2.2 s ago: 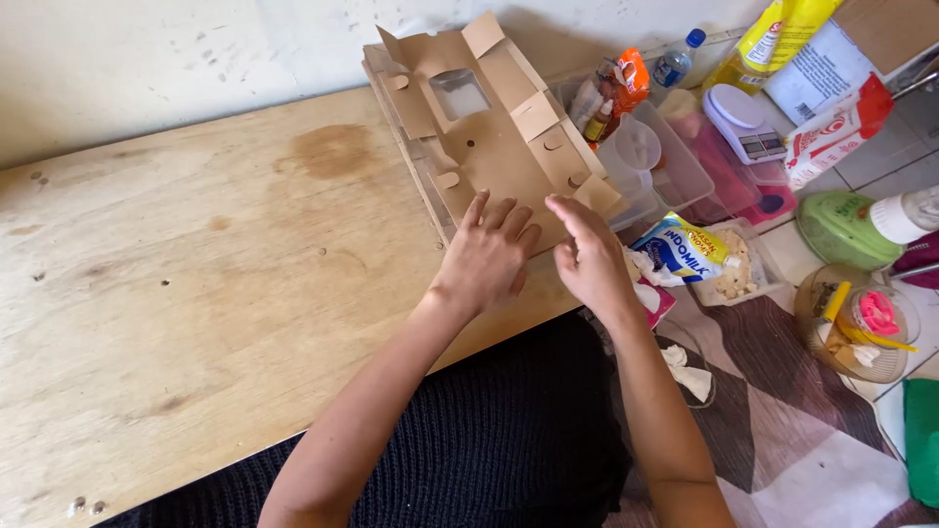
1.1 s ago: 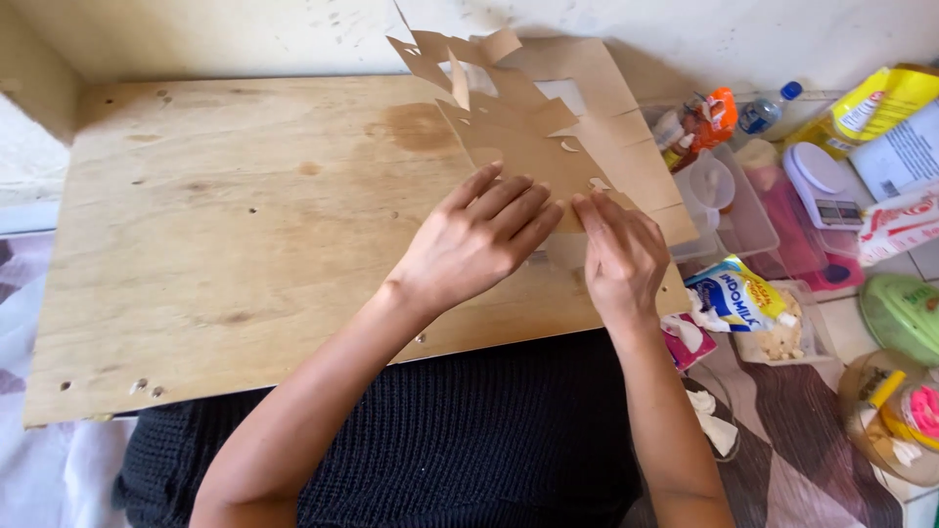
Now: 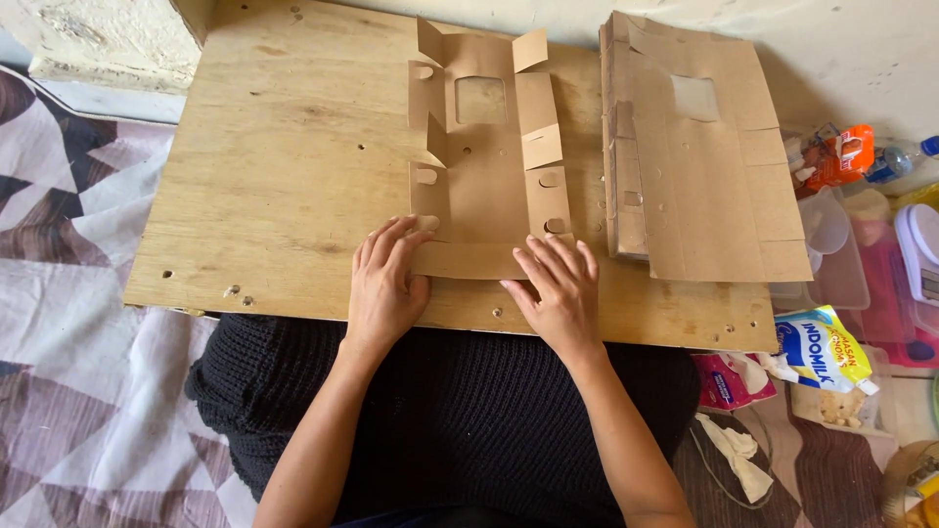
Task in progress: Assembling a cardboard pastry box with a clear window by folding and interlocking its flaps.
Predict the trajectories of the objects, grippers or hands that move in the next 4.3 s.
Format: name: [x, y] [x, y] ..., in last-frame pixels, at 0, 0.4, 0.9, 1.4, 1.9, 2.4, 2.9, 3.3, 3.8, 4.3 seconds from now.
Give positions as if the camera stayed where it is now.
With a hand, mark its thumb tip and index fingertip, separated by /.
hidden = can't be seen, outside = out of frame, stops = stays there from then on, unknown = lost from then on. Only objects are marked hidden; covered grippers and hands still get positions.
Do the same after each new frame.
brown cardboard pastry box with window: [484, 155] [486, 154] [479, 167] [488, 164] [481, 160] [482, 158] [489, 163] [497, 170] stops
left hand: [410, 276]/[431, 232] [403, 276]/[420, 231] [437, 286]/[446, 260] [435, 251]/[435, 247] [439, 250]/[425, 200] [477, 268]/[479, 242] [485, 276]/[484, 251] [482, 268]/[476, 266] [483, 268]/[476, 226] [470, 242]/[470, 204]
right hand: [504, 277]/[515, 250] [518, 272]/[517, 255] [524, 291]/[518, 270] [524, 243]/[529, 245] [517, 230]/[529, 215] [502, 243]/[492, 236] [496, 266]/[496, 255] [499, 270]/[503, 268] [511, 274]/[508, 257] [513, 270]/[515, 254]

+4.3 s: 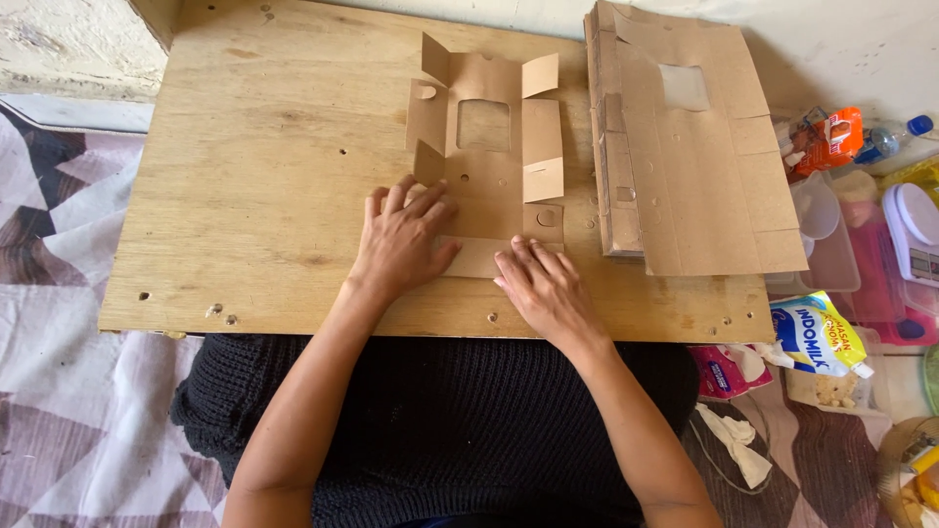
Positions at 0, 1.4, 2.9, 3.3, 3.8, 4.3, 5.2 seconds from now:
brown cardboard pastry box with window: [483, 170] [490, 168] [476, 171] [481, 174] [479, 177] [493, 178] [484, 132]
left hand: [456, 245]/[453, 205] [430, 213]/[392, 241] [471, 251]/[471, 217] [460, 248]/[470, 219] [457, 233]/[467, 222] [444, 212]/[461, 200] [431, 206]/[410, 172]
right hand: [502, 271]/[502, 254] [531, 222]/[558, 192] [478, 251]/[477, 212] [483, 244]/[484, 221] [497, 246]/[487, 224] [548, 225]/[605, 165] [556, 189]/[613, 150]

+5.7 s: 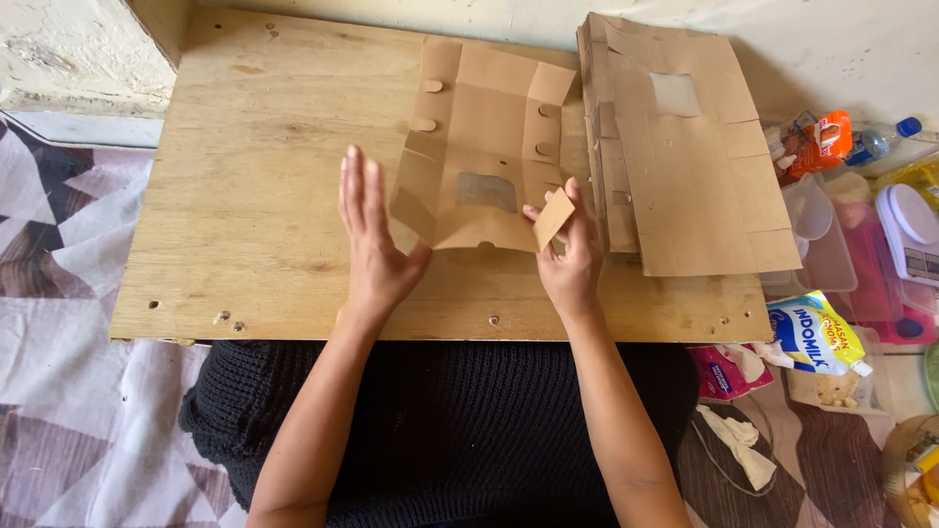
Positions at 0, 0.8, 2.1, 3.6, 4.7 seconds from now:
brown cardboard pastry box with window: [486, 153] [493, 152] [491, 132] [488, 127] [494, 193]
left hand: [414, 227]/[376, 154] [429, 262]/[446, 241] [447, 217]/[462, 213] [468, 228]/[476, 219] [473, 250]/[490, 256]
right hand: [540, 218]/[575, 180] [543, 266]/[544, 242] [510, 227]/[507, 221] [505, 230]/[496, 222] [502, 295]/[497, 291]

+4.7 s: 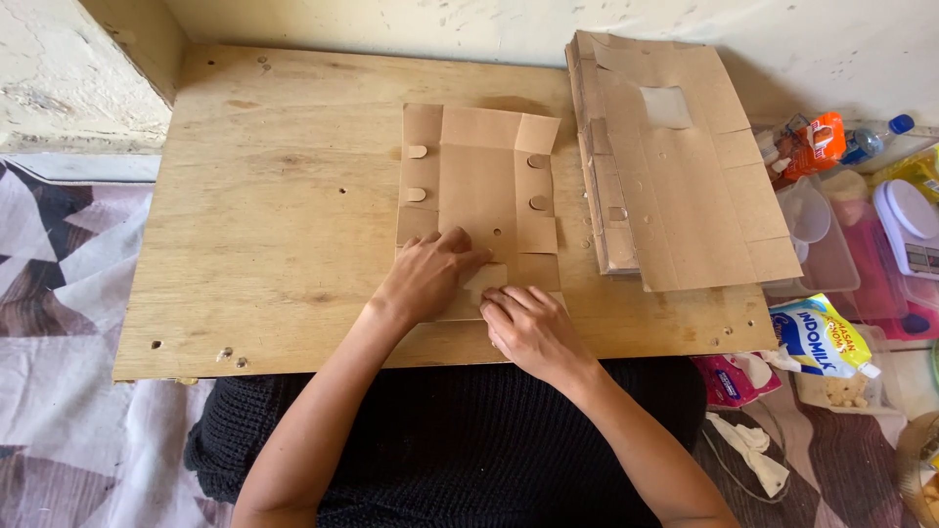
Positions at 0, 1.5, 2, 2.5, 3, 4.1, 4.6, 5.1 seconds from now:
brown cardboard pastry box with window: [478, 210] [448, 195] [445, 195] [441, 189] stops
left hand: [460, 267]/[478, 272] [431, 222]/[415, 232] [412, 221]/[374, 228] [446, 246]/[442, 207] [448, 245]/[437, 207] [456, 256]/[431, 203] [435, 236]/[435, 203] [433, 236]/[401, 176]
right hand: [492, 310]/[487, 307] [475, 199]/[469, 184] [454, 240]/[450, 207] [457, 237]/[450, 204] [459, 240]/[458, 196] [458, 245]/[460, 195] [464, 234]/[458, 195] [478, 211]/[479, 172]

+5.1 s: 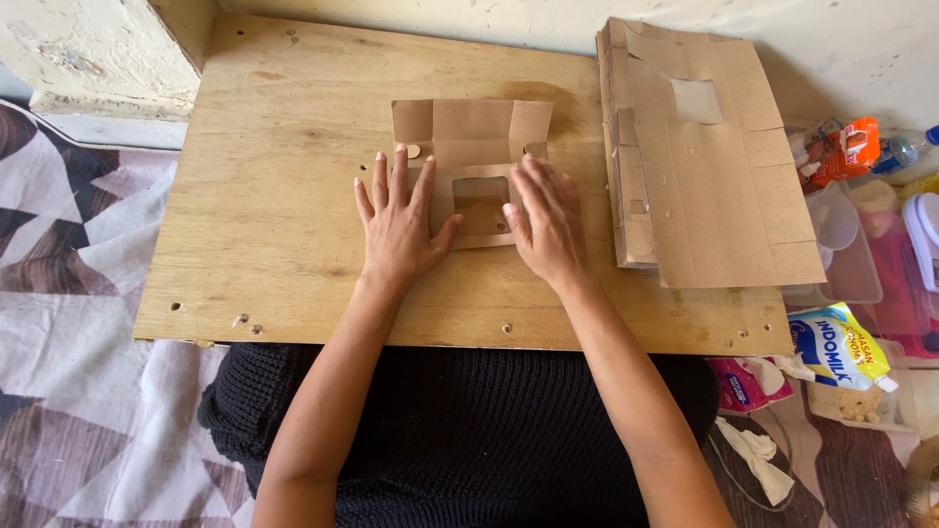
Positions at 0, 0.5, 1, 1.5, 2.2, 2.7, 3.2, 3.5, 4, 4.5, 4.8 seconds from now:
brown cardboard pastry box with window: [472, 173] [484, 170] [483, 137] [478, 135] [476, 145] [485, 124] [488, 132] [486, 141] [492, 144] stops
left hand: [457, 223]/[430, 160] [413, 192]/[432, 155] [424, 192]/[395, 152] [436, 211]/[440, 189] [463, 267]/[456, 251] [406, 204]/[413, 183] [399, 214]/[393, 191] [403, 228]/[395, 186] [416, 210]/[423, 201] [420, 221]/[413, 191] [437, 224]/[429, 195]
right hand: [505, 200]/[509, 161] [542, 190]/[569, 142] [546, 183]/[567, 186] [570, 199]/[593, 161] [581, 188]/[575, 221] [556, 192]/[558, 218] [551, 210]/[555, 219] [569, 186]/[565, 202] [439, 249]/[449, 240] [468, 228]/[469, 235] [477, 222]/[473, 231]

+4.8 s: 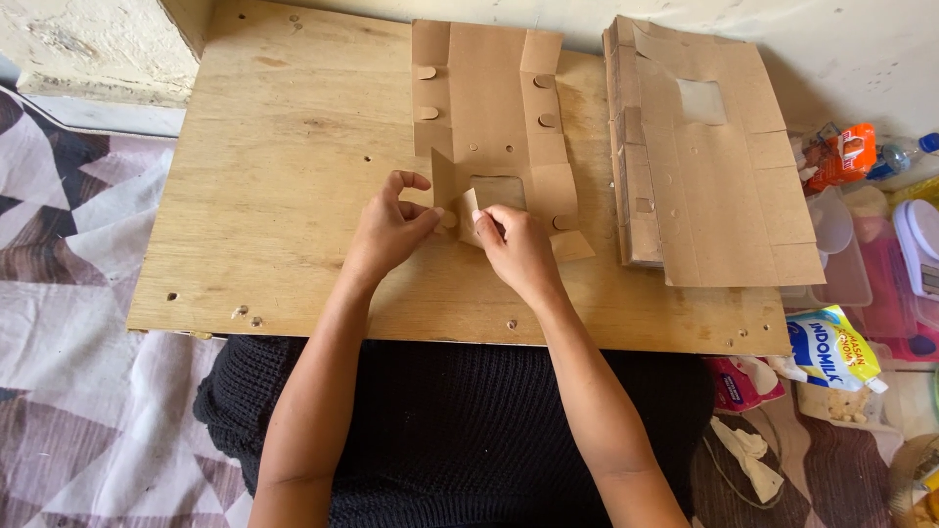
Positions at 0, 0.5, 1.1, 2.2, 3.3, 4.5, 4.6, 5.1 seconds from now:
brown cardboard pastry box with window: [493, 144] [498, 142] [496, 138] [483, 130] [469, 125] [481, 128] [486, 131] [495, 129]
left hand: [437, 219]/[429, 189] [453, 216]/[447, 200] [464, 225]/[445, 214] [472, 223]/[449, 215] [473, 216]/[452, 209] [474, 217]/[453, 202] [479, 220]/[458, 199] [481, 217]/[471, 209]
right hand: [477, 217]/[472, 226] [492, 221]/[476, 233] [488, 226]/[479, 217] [483, 233]/[481, 207] [490, 228]/[487, 203] [501, 222]/[493, 202] [498, 225]/[492, 207] [493, 223]/[490, 219]

